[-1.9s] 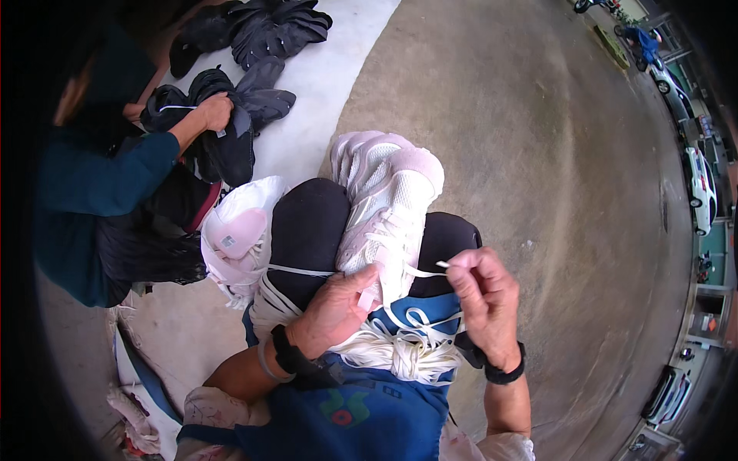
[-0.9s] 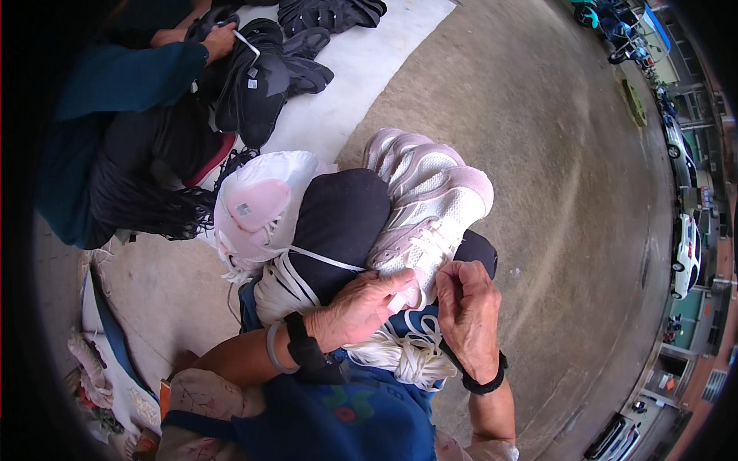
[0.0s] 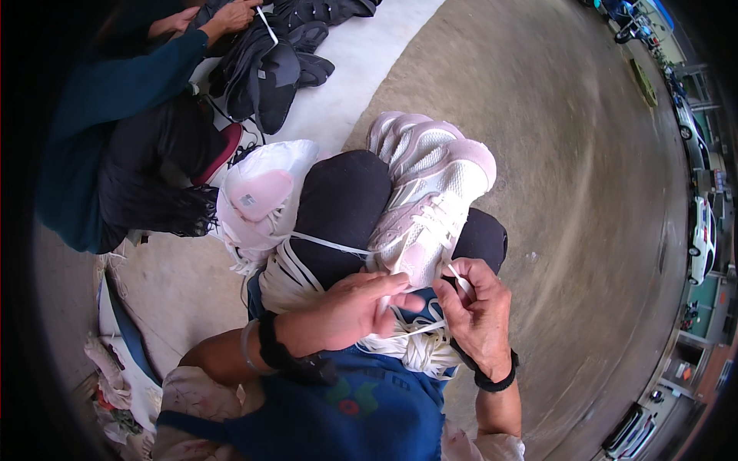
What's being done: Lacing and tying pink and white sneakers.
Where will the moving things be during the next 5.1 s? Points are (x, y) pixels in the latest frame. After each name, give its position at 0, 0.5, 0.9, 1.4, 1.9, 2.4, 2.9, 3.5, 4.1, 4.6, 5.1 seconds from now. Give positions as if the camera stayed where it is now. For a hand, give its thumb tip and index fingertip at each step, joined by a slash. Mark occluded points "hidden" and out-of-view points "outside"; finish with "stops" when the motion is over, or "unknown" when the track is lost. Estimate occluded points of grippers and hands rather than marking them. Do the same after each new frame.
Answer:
pink and white sneaker upper: (432, 213) (434, 217) (432, 219) (431, 217) (438, 215) (436, 215) (441, 213) (442, 208) (449, 216) (440, 217) (437, 216)
white flat shoelace: (442, 236) (407, 231) (397, 236) (412, 235) (433, 238) (435, 237) (438, 232) (447, 242) (452, 254) (431, 235) (416, 227)
left hand: (392, 272)/(412, 280) (94, 171)/(105, 192) unknown
right hand: (446, 279)/(449, 279) (420, 302)/(412, 283) (437, 297)/(416, 275) (431, 266)/(422, 303) (420, 265)/(405, 297) (414, 265)/(408, 304) (415, 268)/(410, 308) (421, 269)/(416, 308) (428, 269)/(422, 309) (420, 265)/(409, 307) (436, 310)/(427, 311)

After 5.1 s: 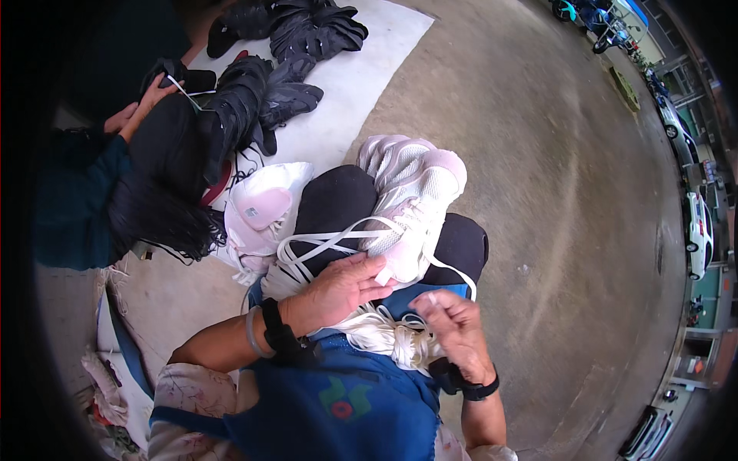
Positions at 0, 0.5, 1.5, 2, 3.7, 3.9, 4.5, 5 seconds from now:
white flat shoelace: (399, 229) (399, 231) (428, 259) (425, 257) (413, 228) (415, 226) (416, 224) (413, 220)
left hand: (380, 261)/(395, 259) (390, 255)/(409, 247) (472, 367)/(480, 366) (394, 285)/(392, 288) (391, 253)/(414, 254) stops
right hand: (422, 302)/(413, 305) (424, 257)/(424, 242) (473, 293)/(463, 297) (438, 283)/(436, 283) (428, 262)/(424, 247) (428, 259)/(423, 245) (426, 256)/(424, 241) (418, 246)/(413, 234)

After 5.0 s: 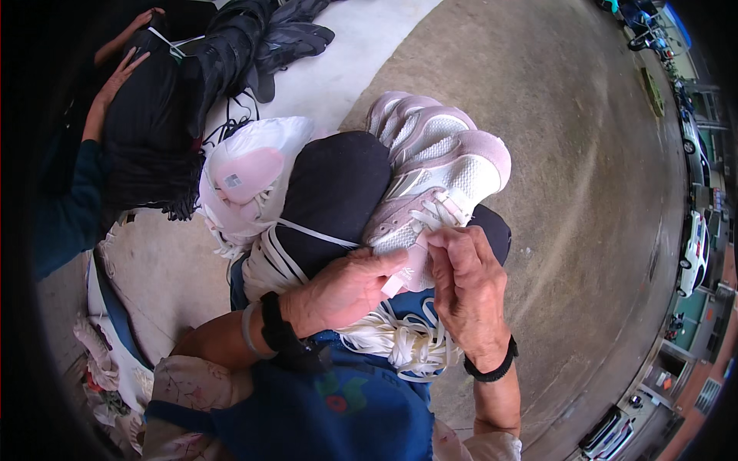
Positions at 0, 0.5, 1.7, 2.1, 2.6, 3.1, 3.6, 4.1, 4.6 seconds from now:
white flat shoelace: (436, 216) (433, 212) (437, 248) (424, 239) (424, 241) (428, 222) (430, 220) (439, 228) (440, 223)
left hand: (397, 251)/(421, 247) (406, 261)/(427, 257) (230, 182)/(246, 205) (166, 179)/(189, 212) (170, 186)/(213, 169) (389, 220)/(389, 215) (406, 230)/(409, 219) (426, 246)/(436, 232) (427, 223)/(432, 215)
right hand: (437, 248)/(433, 235) (423, 251)/(423, 231) (401, 367)/(392, 357) (450, 287)/(457, 278) (460, 265)/(461, 250) (437, 258)/(443, 244) (452, 260)/(444, 252) (444, 265)/(444, 256) (441, 247)/(440, 227)

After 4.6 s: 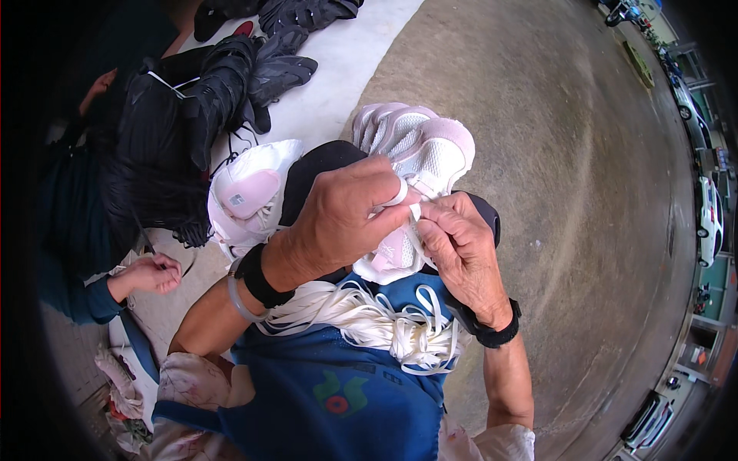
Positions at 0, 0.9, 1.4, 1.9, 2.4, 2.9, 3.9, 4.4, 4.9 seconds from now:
pink and white sneaker upper: (420, 190) (410, 201) stops
white flat shoelace: (413, 207) (400, 219) (394, 215) (390, 218) (394, 229) (400, 220) (402, 222) (402, 218) (407, 224)
left hand: (398, 207)/(399, 199) (366, 227)/(351, 215) (284, 166)/(281, 159) (151, 138)/(168, 148) (56, 274)/(54, 243) (352, 206)/(359, 190) (328, 166)/(336, 147) (348, 223)/(352, 222) (361, 209)/(358, 207)
right hand: (419, 231)/(417, 213) (436, 249)/(432, 236) (425, 245)/(439, 224) (455, 264)/(457, 259) (541, 241)/(524, 257) (566, 242)/(555, 254) (484, 273)/(487, 274) (432, 295)/(430, 279) (435, 287)/(433, 277)

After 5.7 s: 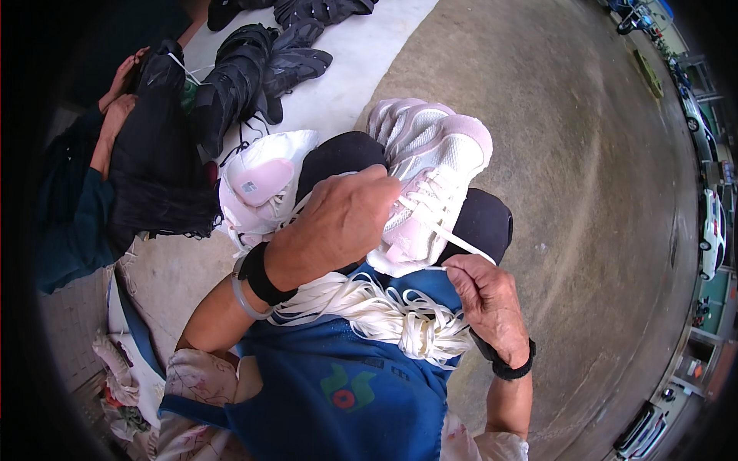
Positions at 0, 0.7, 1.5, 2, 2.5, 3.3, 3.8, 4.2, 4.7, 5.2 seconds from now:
white flat shoelace: (424, 219) (422, 215) (423, 215) (429, 217) (430, 212) (404, 208) (417, 215) (421, 214) (414, 222) (415, 218)
left hand: (385, 200)/(383, 195) (382, 214)/(385, 190) (382, 220)/(399, 203) (395, 217)/(403, 209) (400, 219)/(412, 213) (379, 409)/(392, 400) (375, 282)/(373, 294) (408, 249)/(414, 267) (245, 189)/(263, 202) (174, 161)/(178, 186)
right hand: (452, 271)/(451, 266) (463, 251)/(463, 245) (448, 237)/(452, 235) (434, 251)/(454, 244) (437, 257)/(443, 235) (411, 318)/(406, 313) (374, 357)/(373, 347) (394, 322)/(390, 306) (518, 302)/(498, 283) (572, 297)/(566, 275)

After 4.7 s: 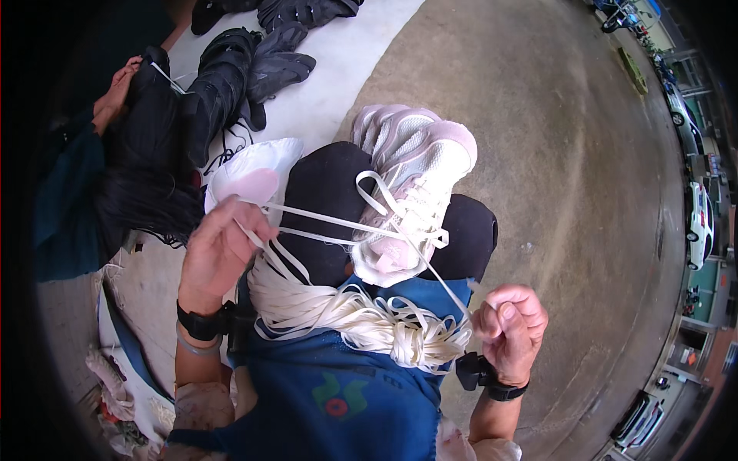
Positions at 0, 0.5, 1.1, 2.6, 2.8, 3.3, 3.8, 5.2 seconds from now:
left hand: (230, 203)/(249, 215) (157, 176)/(163, 203) (340, 252)/(339, 238) (341, 208)/(356, 194) (337, 203)/(353, 185) (351, 213)/(347, 214) (367, 196)/(366, 193) (358, 215)/(356, 214)
right hand: (509, 310)/(489, 291) (563, 301)/(556, 280) (440, 286)/(443, 274) (469, 269)/(468, 258) (476, 269)/(472, 255) (440, 273)/(442, 255) (449, 260)/(453, 255) (442, 260)/(441, 254)

